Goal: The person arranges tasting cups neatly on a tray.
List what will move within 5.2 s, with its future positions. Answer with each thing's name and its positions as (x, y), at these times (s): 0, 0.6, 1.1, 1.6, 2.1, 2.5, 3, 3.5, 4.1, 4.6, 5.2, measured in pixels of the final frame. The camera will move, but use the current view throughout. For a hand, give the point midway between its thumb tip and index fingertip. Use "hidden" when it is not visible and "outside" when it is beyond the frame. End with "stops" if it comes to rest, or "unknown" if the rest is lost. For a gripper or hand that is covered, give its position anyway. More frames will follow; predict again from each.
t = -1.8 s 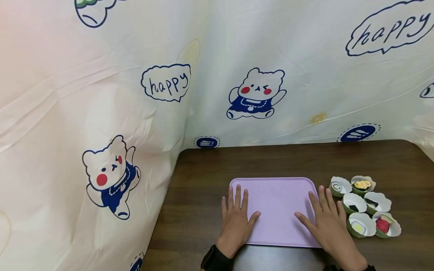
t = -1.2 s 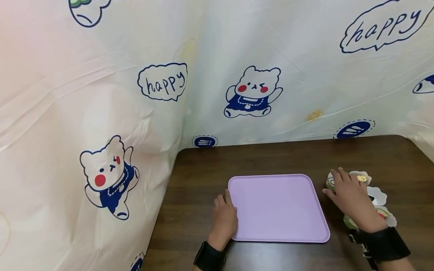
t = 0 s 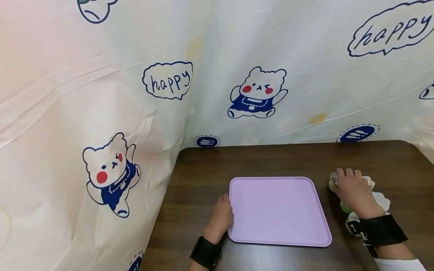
green cup with spiral sushi roll: (338, 183) (323, 177) (310, 175) (299, 178) (288, 178) (279, 178) (272, 178) (265, 178) (257, 181) (251, 182) (243, 184)
right hand: (330, 181) (314, 175) (300, 175) (288, 178) (278, 177) (270, 177) (263, 177) (256, 179) (247, 181) (240, 182) (232, 184)

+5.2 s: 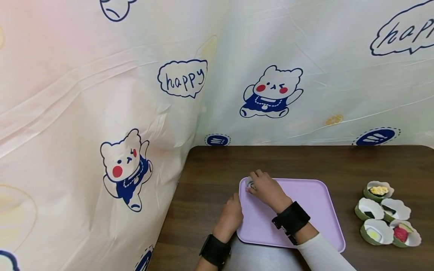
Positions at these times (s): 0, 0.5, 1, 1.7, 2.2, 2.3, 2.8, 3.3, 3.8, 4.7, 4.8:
green cup with rice ball: (370, 210) (370, 210) (370, 210) (370, 210) (370, 210) (370, 210) (370, 210) (368, 209) (366, 208) (362, 199) (361, 198)
right hand: (243, 184) (242, 185) (241, 186) (255, 179) (279, 184) (284, 185) (319, 192) (348, 208) (358, 205) (353, 202) (351, 200)

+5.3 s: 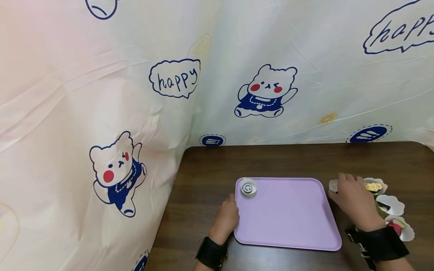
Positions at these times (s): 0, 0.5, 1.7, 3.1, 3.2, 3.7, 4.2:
green cup with rice ball: (339, 188) (323, 184) (293, 181) (268, 185) stops
right hand: (330, 189) (313, 184) (283, 181) (259, 185) (258, 185) (255, 187) (261, 184)

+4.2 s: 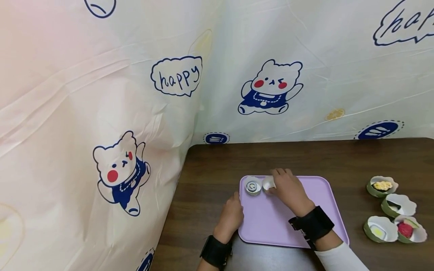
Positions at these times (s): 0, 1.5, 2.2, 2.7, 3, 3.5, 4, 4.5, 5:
green cup with pale yellow food: (380, 230) (380, 230) (373, 223) (361, 211) (351, 204) (331, 195) (312, 190) (300, 185) (292, 185)
right hand: (265, 182) (367, 235) (367, 225) (352, 209) (342, 203) (323, 196) (303, 191) (291, 186) (283, 185)

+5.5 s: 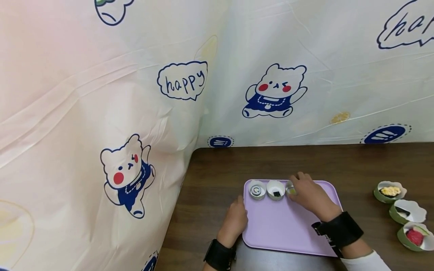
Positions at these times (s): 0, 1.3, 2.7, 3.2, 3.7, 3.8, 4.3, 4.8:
green cup with yellow-topped sushi: (390, 192) (390, 192) (381, 187) (369, 184) (361, 184) (359, 183) (353, 185) (338, 191)
right hand: (285, 189) (318, 171) (375, 184) (363, 182) (354, 180) (352, 180) (345, 182) (328, 188)

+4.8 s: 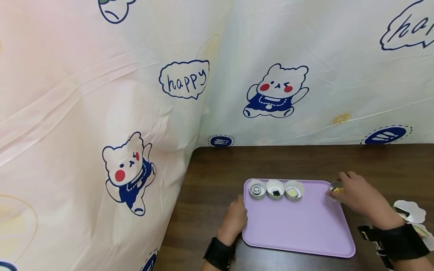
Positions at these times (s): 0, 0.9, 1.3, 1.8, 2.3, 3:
green cup with yellow-topped sushi: (338, 191) (320, 201) (308, 206) (288, 211) (276, 210) (261, 211)
right hand: (329, 188) (307, 198) (295, 205) (276, 212) (264, 209) (249, 212)

